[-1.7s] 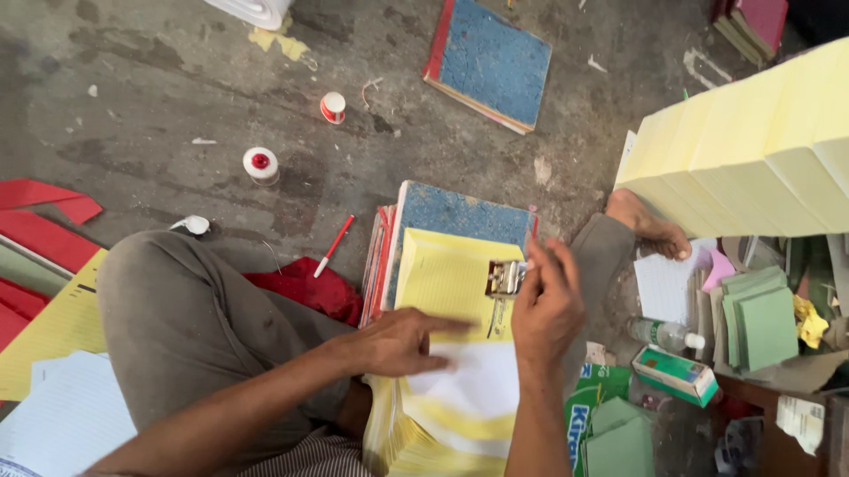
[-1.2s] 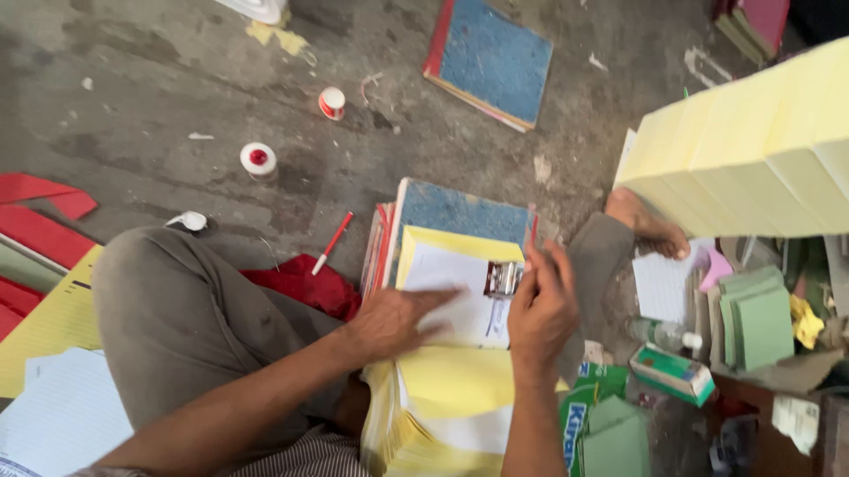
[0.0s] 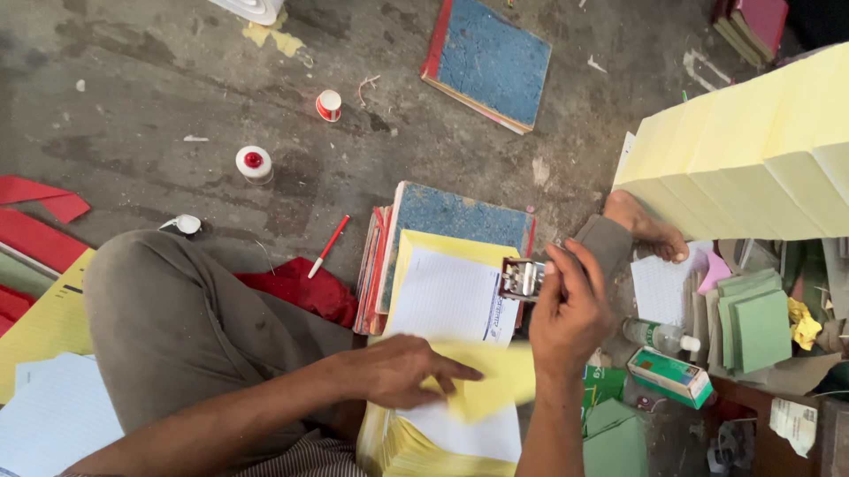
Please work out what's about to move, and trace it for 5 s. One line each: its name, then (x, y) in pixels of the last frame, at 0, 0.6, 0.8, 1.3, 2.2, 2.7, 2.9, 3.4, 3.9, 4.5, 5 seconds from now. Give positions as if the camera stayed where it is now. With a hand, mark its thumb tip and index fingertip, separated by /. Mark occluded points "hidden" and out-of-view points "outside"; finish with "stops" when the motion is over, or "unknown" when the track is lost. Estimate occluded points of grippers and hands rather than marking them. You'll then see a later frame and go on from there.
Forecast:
metal numbering stamp: (524, 280) (528, 284) (531, 288) (525, 282) (520, 283) (520, 282) (509, 292) (504, 294) (503, 296) (511, 290) (511, 281)
left hand: (439, 383)/(476, 354) (405, 301)/(438, 278) (456, 384)/(471, 373) (435, 352)/(464, 322) (416, 312)/(445, 292) (417, 318)/(445, 303) (440, 330)/(455, 299) (423, 303)/(446, 273) (429, 308)/(451, 277) (409, 286)/(438, 264) (406, 286)/(436, 263)
right hand: (557, 270)/(558, 252) (562, 282)/(562, 261) (560, 275)/(561, 257) (556, 285)/(556, 264) (550, 285)/(548, 264) (552, 284)/(549, 263) (531, 279)/(529, 257) (527, 277)/(524, 260) (526, 283)/(524, 261) (536, 285)/(533, 263) (539, 280)/(535, 258)

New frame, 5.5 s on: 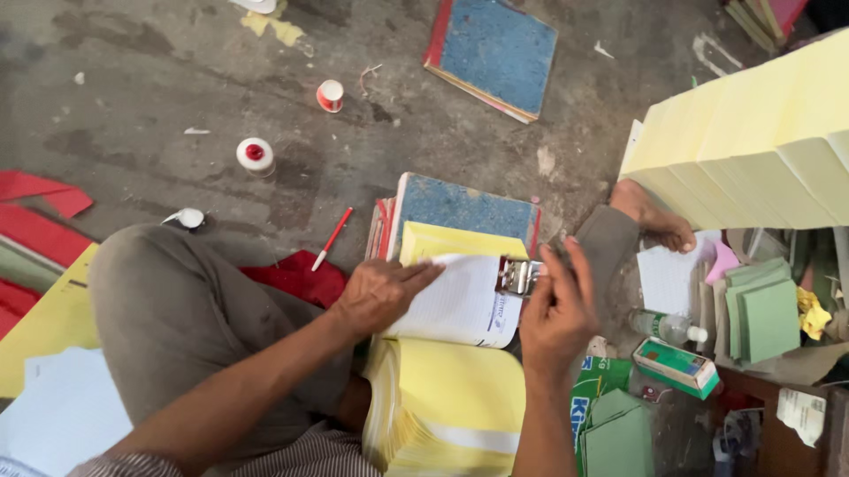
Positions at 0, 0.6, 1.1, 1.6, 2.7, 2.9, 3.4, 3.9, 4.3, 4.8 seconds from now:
metal numbering stamp: (520, 277) (531, 276) (524, 276) (519, 276) (507, 289) (527, 275) stops
left hand: (423, 282)/(442, 265) (440, 345)/(468, 325) (449, 363)/(473, 339) (441, 336)/(463, 311) (424, 287)/(447, 257) (428, 313)/(455, 293) (434, 328)/(462, 312) (436, 336)/(463, 320) (420, 289)/(448, 270) (410, 289)/(438, 266)
right hand: (550, 277)/(545, 255) (561, 282)/(560, 261) (554, 278)/(552, 259) (549, 278)/(546, 253) (532, 277)/(528, 255) (559, 277)/(556, 258) (562, 282)/(557, 260) (559, 280)/(557, 261) (559, 273)/(555, 253) (560, 282)/(556, 260)

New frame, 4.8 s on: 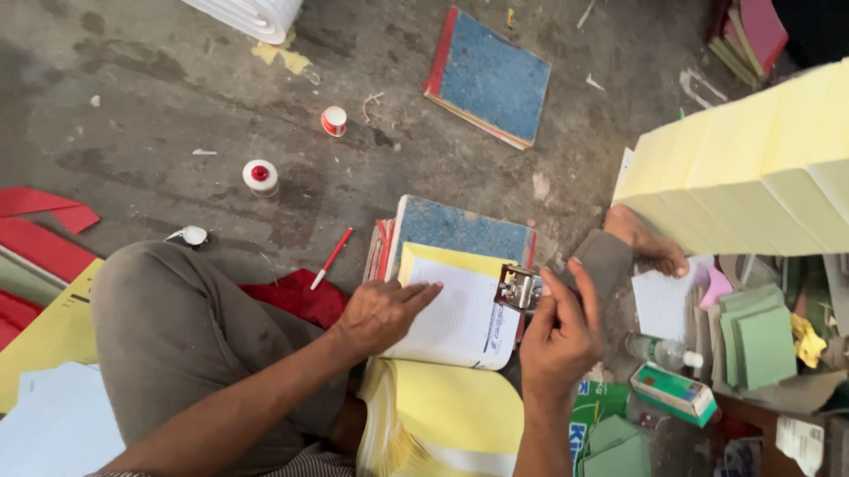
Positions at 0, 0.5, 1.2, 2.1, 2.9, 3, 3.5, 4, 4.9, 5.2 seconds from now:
metal numbering stamp: (520, 289) (518, 299) (508, 303) (507, 304) (513, 287) (506, 299) (506, 300) (508, 301) (506, 293) (517, 276)
pad of yellow and white printed sheets: (443, 362) (452, 366) (454, 350) (455, 346) (452, 353) (452, 361) (453, 356) (455, 351) (453, 356) (447, 356)
left hand: (408, 303)/(435, 279) (442, 373)/(463, 341) (409, 302)/(440, 275) (424, 306)/(448, 278) (444, 359)/(467, 331) (432, 316)/(448, 285) (440, 323)/(457, 295) (426, 306)/(450, 275) (435, 311)/(451, 279) (435, 333)/(454, 323)
right hand: (553, 293)/(548, 272) (545, 291)/(542, 272) (533, 290)/(529, 271) (529, 290)/(524, 269) (546, 286)/(542, 267) (528, 285)/(524, 267) (531, 286)/(525, 267) (533, 286)/(527, 265) (529, 278)/(522, 259) (551, 281)/(546, 260)

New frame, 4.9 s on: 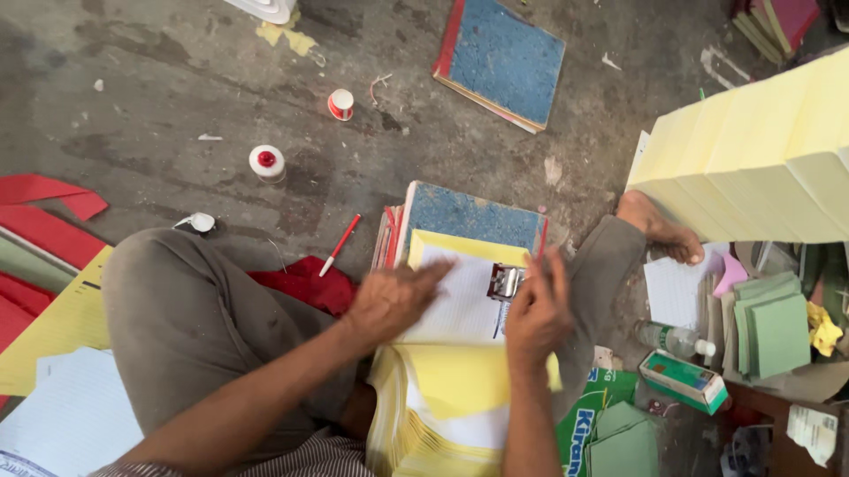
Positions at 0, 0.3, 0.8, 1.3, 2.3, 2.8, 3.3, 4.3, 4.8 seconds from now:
metal numbering stamp: (508, 282) (520, 266) (522, 264) (524, 276) (517, 272) (512, 273) (514, 277) (514, 289) (505, 288)
left hand: (435, 300)/(452, 267) (435, 321)/(454, 312) (433, 332)/(457, 316) (434, 355)/(461, 337) (445, 360)/(465, 338) (439, 336)/(461, 306) (443, 339)/(463, 307) (441, 314)/(457, 285) (433, 301)/(448, 272)
right hand: (532, 268)/(525, 248) (555, 271)/(549, 250) (556, 271)/(552, 249) (556, 279)/(550, 259) (548, 274)/(544, 254) (544, 272)/(540, 249) (545, 269)/(543, 247) (540, 273)/(537, 254) (530, 273)/(525, 254)

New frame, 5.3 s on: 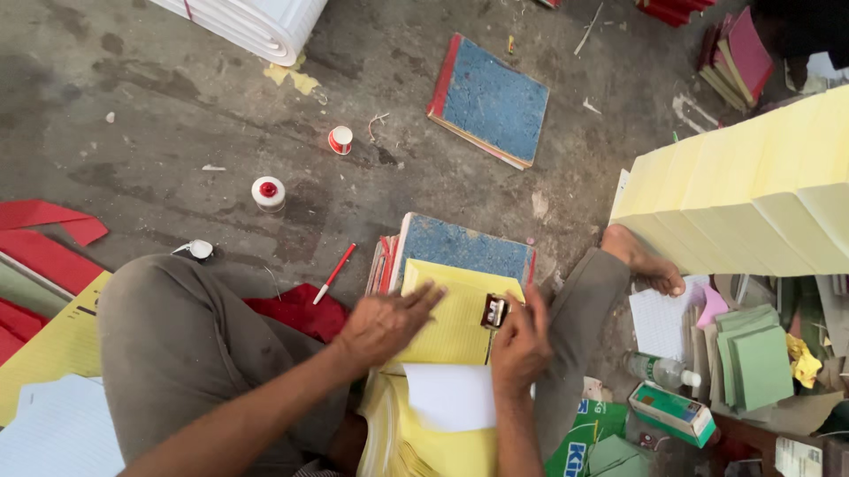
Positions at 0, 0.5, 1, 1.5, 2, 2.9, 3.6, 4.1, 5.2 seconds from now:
metal numbering stamp: (496, 311) (498, 317) (500, 315) (505, 314) (502, 312) (500, 314) (515, 295) (515, 292) (499, 303)
left hand: (420, 331)/(441, 304) (416, 318)/(438, 289) (420, 317)/(443, 286) (411, 307)/(436, 283) (407, 315)/(435, 282) (425, 323)/(445, 290) (422, 346)/(444, 337) (429, 350)/(451, 341) (429, 335)/(445, 304)
right hand: (522, 300)/(514, 281) (521, 304)/(514, 284) (526, 301)/(520, 283) (527, 302)/(521, 283) (523, 299)/(519, 279) (526, 302)/(519, 281) (549, 302)/(542, 281) (549, 298)/(543, 278) (526, 292)/(521, 271)

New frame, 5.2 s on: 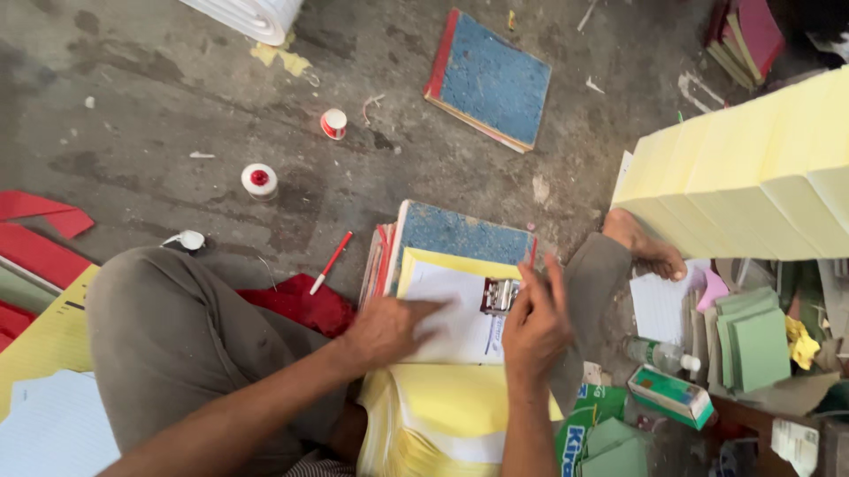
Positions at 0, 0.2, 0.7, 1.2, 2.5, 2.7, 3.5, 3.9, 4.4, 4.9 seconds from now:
metal numbering stamp: (503, 297) (506, 298) (514, 295) (520, 290) (558, 324) (574, 348) (621, 379) (529, 317) (527, 313) (581, 337)
left hand: (432, 329)/(447, 298) (408, 307)/(436, 281) (416, 306)/(441, 286) (424, 309)/(444, 290) (415, 416)/(431, 381) (390, 463)/(415, 443) (407, 251)/(407, 241) (415, 292)/(424, 274) (393, 305)/(405, 283) (414, 355)/(427, 336)
right hand: (530, 286)/(525, 265) (532, 292)/(527, 272) (544, 296)/(536, 275) (551, 293)/(543, 272) (592, 323)/(596, 302) (609, 345)/(614, 330) (641, 389)/(653, 378) (551, 307)/(554, 289) (552, 309)/(553, 291) (600, 331)/(607, 321)

